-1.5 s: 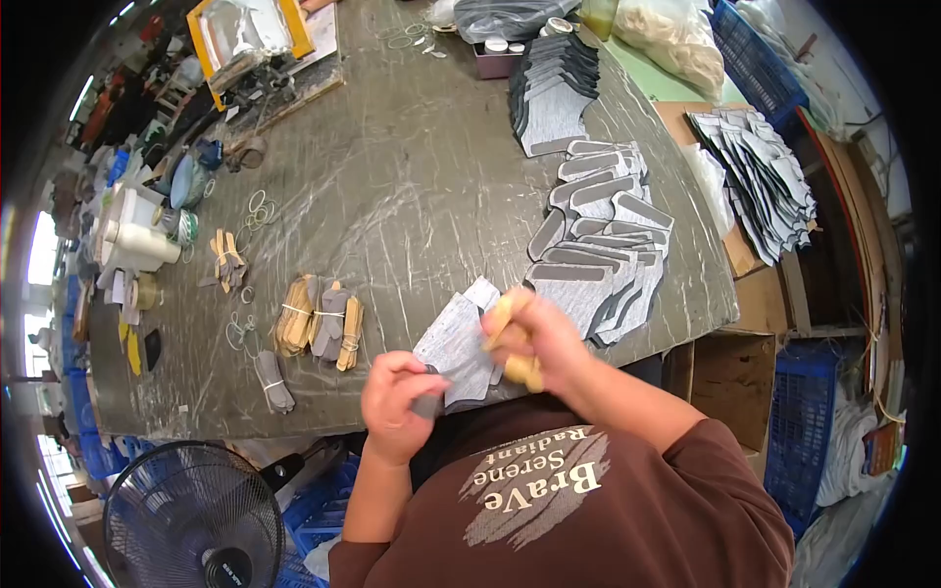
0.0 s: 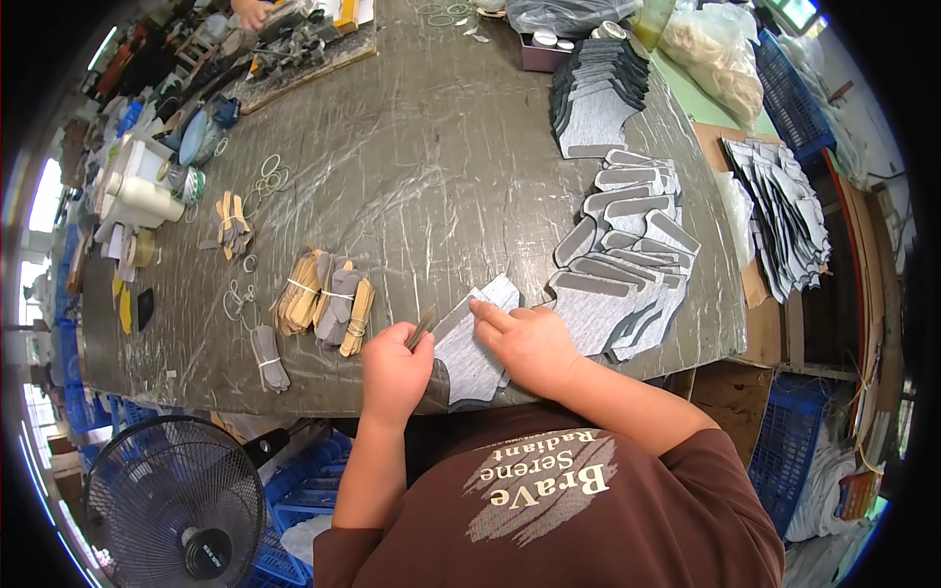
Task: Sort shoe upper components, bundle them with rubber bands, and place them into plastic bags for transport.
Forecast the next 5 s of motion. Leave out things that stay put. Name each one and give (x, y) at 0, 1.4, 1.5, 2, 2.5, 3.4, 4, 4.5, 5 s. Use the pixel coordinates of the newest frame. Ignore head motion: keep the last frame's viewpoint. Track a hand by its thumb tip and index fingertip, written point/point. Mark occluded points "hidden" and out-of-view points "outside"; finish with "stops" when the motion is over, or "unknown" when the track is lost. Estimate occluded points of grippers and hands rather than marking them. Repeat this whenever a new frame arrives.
light grey fabric shoe panel: (470, 353) (436, 397) (445, 382) (477, 368) (591, 339) (535, 410) (542, 425) (512, 417) (521, 421)
handful of loose tan-backed grey strips: (419, 332) (334, 363) (363, 358) (396, 345) (444, 361) (512, 370) (485, 370) (462, 370) (465, 354)
left hand: (427, 338)/(420, 342) (385, 373)/(375, 361) (404, 369)/(399, 357) (439, 352)/(440, 336) (483, 360)/(477, 349) (510, 375)/(505, 370) (503, 422)/(515, 408) (481, 379)/(475, 379) (482, 373)/(472, 369)
right hand: (500, 348)/(491, 333) (485, 332)/(478, 310) (488, 330)/(478, 314) (506, 373)/(496, 355) (597, 359)/(594, 338) (529, 367)/(520, 383) (507, 362)/(512, 379) (499, 360)/(506, 377) (493, 391)/(512, 395)

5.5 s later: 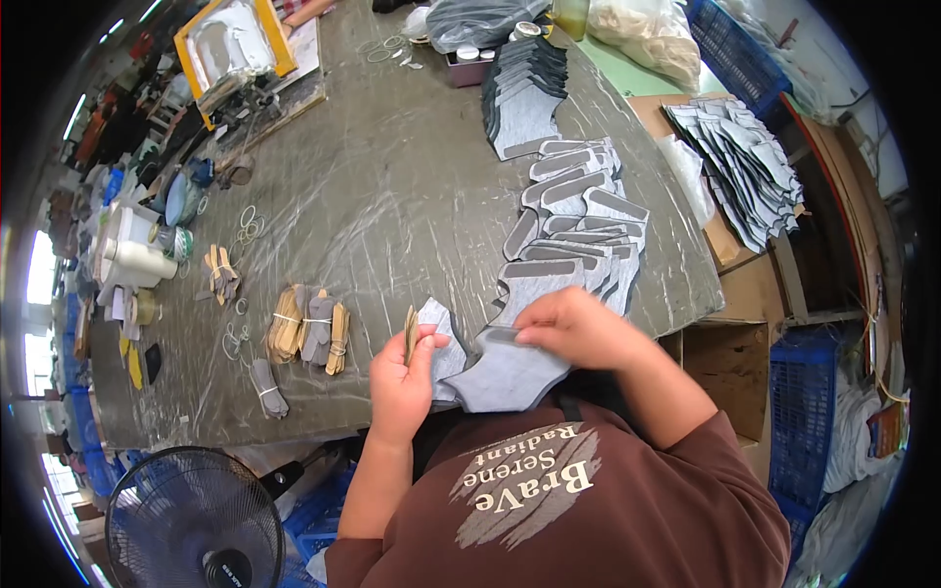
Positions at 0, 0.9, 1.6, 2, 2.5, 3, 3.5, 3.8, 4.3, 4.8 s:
light grey fabric shoe panel: (504, 373) (550, 301) (550, 301) (550, 301) (550, 301) (550, 301) (550, 301) (550, 301) (550, 301) hidden
light grey fabric shoe panel: (444, 341) (444, 341) (444, 341) (444, 341) (444, 341) (444, 341) (444, 341) (444, 341) (440, 364) (547, 314)
handful of loose tan-backed grey strips: (410, 335) (452, 357) (447, 357) (442, 358) (415, 339) (343, 362) (390, 343) (391, 342) (393, 355) (299, 384)
single dark grey adhesive strip: hidden hidden hidden hidden (450, 363) (468, 302) (423, 334) (420, 334) (431, 337) (555, 278)
left hand: (427, 339)/(433, 333) (448, 367)/(459, 362) (450, 372)/(447, 346) (447, 373)/(445, 344) (416, 356)/(431, 335) (369, 365)/(367, 368) (405, 353)/(405, 355) (405, 351)/(404, 353) (408, 353)/(401, 351) (311, 372)/(292, 373)
right hand: (520, 343)/(519, 334) (752, 322)/(748, 326) (460, 364)/(462, 360) (459, 366)/(458, 362) (460, 344)/(464, 356) (483, 304)/(477, 306) (478, 352)/(461, 334) (475, 356)/(467, 343) (459, 341)/(451, 302) (759, 300)/(753, 291)

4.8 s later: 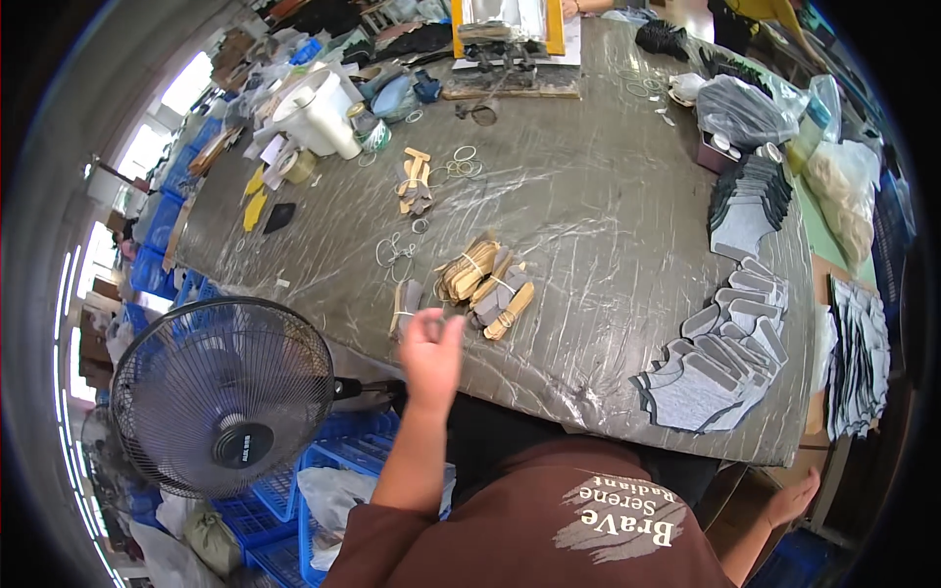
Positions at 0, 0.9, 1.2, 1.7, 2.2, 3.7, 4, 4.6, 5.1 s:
handful of loose tan-backed grey strips: (437, 326) (515, 341) (535, 336) (550, 362) hidden hidden hidden hidden hidden
rubber-banded bundle of grey strips: (404, 306) (560, 346) (572, 349) (579, 337) (565, 340) (574, 350) (573, 372) (511, 378) (366, 561)
left hand: (456, 324)/(434, 312) (503, 348)/(519, 334) (522, 343)/(538, 331) (545, 360)/(551, 348) (557, 365)/(562, 350) (582, 373)/(588, 371) (567, 362)/(573, 352) (517, 387)/(507, 359) (384, 564)/(379, 567)
right hand: (809, 476)/(808, 466) (575, 351)/(587, 319) (585, 359)/(599, 325) (580, 358)/(598, 323) (571, 371)/(578, 328) (579, 373)/(583, 336) (573, 382)/(576, 344) (524, 408)/(514, 345) (491, 464)/(454, 438)

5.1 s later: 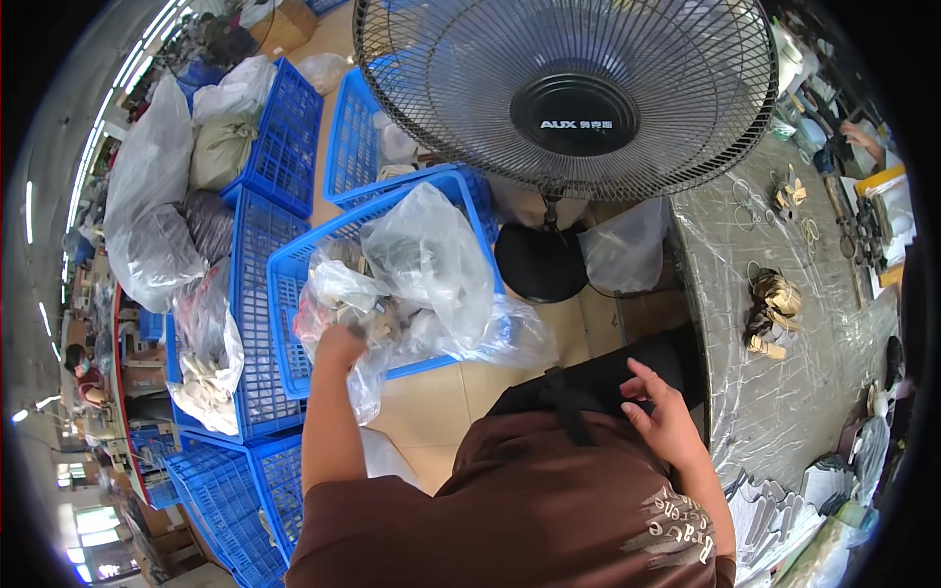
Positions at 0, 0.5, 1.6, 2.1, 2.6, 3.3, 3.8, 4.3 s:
rubber-banded bundle of grey strips: (350, 319) (375, 368) (345, 328) (452, 349) (615, 355) (594, 348) hidden hidden
clear plastic bag of grey strips: (509, 332) (509, 332) (509, 332) (535, 324) (592, 368) (586, 343) (602, 334) (605, 320)
left hand: (370, 344)/(358, 338) (392, 383)/(396, 376) (351, 321)/(349, 303) (455, 346)/(465, 306) (603, 407)/(617, 373) (575, 385)/(576, 333) (522, 384)/(515, 258) (685, 427)/(723, 405)
right hand: (625, 410)/(633, 360) (611, 423)/(607, 387) (596, 422)/(593, 389) (569, 378)/(576, 365) (660, 374)/(656, 380) (634, 375)/(635, 385) (734, 355)/(731, 363) (615, 378)/(652, 306)

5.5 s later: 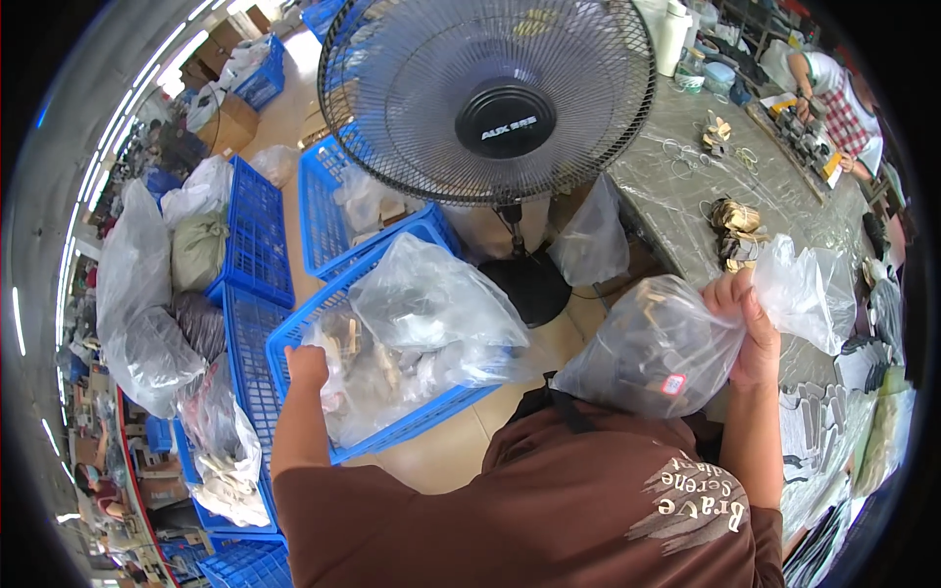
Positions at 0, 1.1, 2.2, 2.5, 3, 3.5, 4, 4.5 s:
clear plastic bag of grey strips: (657, 350) (678, 319) (876, 221) (850, 238) (812, 259) (780, 274) (767, 283) (767, 298)
clear plastic bag of tan strips: (332, 367) (557, 301) (762, 282) (739, 434) (720, 408) (686, 371) (689, 386) (682, 392)
left hand: (321, 374)/(316, 363) (698, 421)/(726, 393) (760, 211)/(764, 196) (789, 316)/(793, 314) (774, 264)/(771, 266) (736, 310)/(750, 281) (722, 309)/(744, 288) (720, 306)/(720, 294)
right hand: (753, 295)/(737, 299) (591, 373)/(580, 330) (904, 307)/(889, 269) (768, 291)/(765, 257) (781, 249)/(756, 272) (736, 322)/(752, 299) (735, 343)/(746, 309) (706, 382)/(705, 366)

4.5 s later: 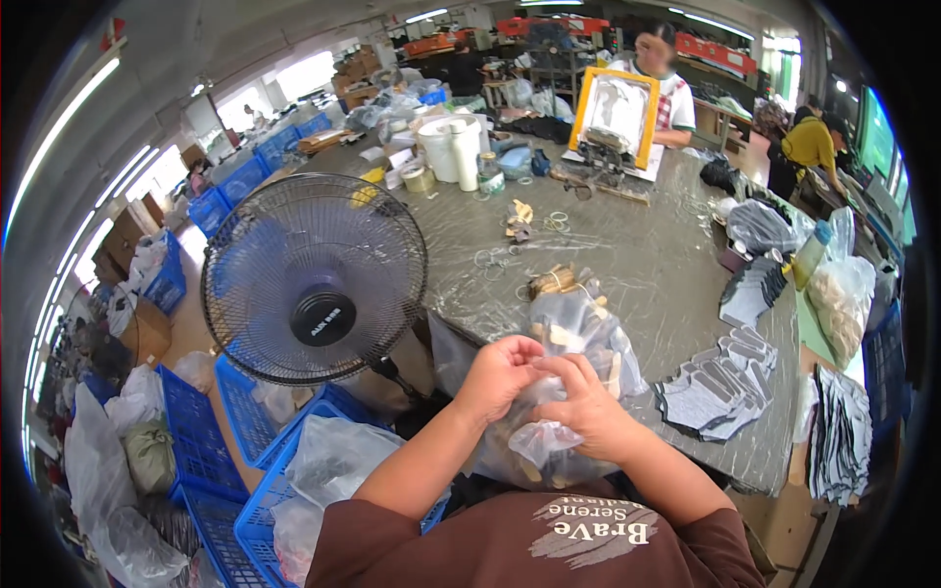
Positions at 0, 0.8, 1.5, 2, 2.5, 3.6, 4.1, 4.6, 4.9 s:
stack of grey fabric shoe panels: (715, 394) (715, 394) (727, 397) (735, 378) (726, 356) (697, 350) (696, 370) (693, 349) (689, 364)
left hand: (544, 366)/(541, 356) outside (663, 434)/(674, 369) (679, 437)/(692, 371) (665, 379)/(691, 355) (658, 373)/(644, 314) (620, 390)/(648, 356) (620, 333)/(637, 332) (618, 338)/(630, 335)
right hand: (554, 427)/(536, 419) outside (749, 403)/(771, 395) (693, 421)/(729, 397) (696, 386)/(706, 375) (647, 392)/(673, 368) (654, 431)/(694, 376) (645, 406)/(674, 366) (647, 415)/(677, 371)

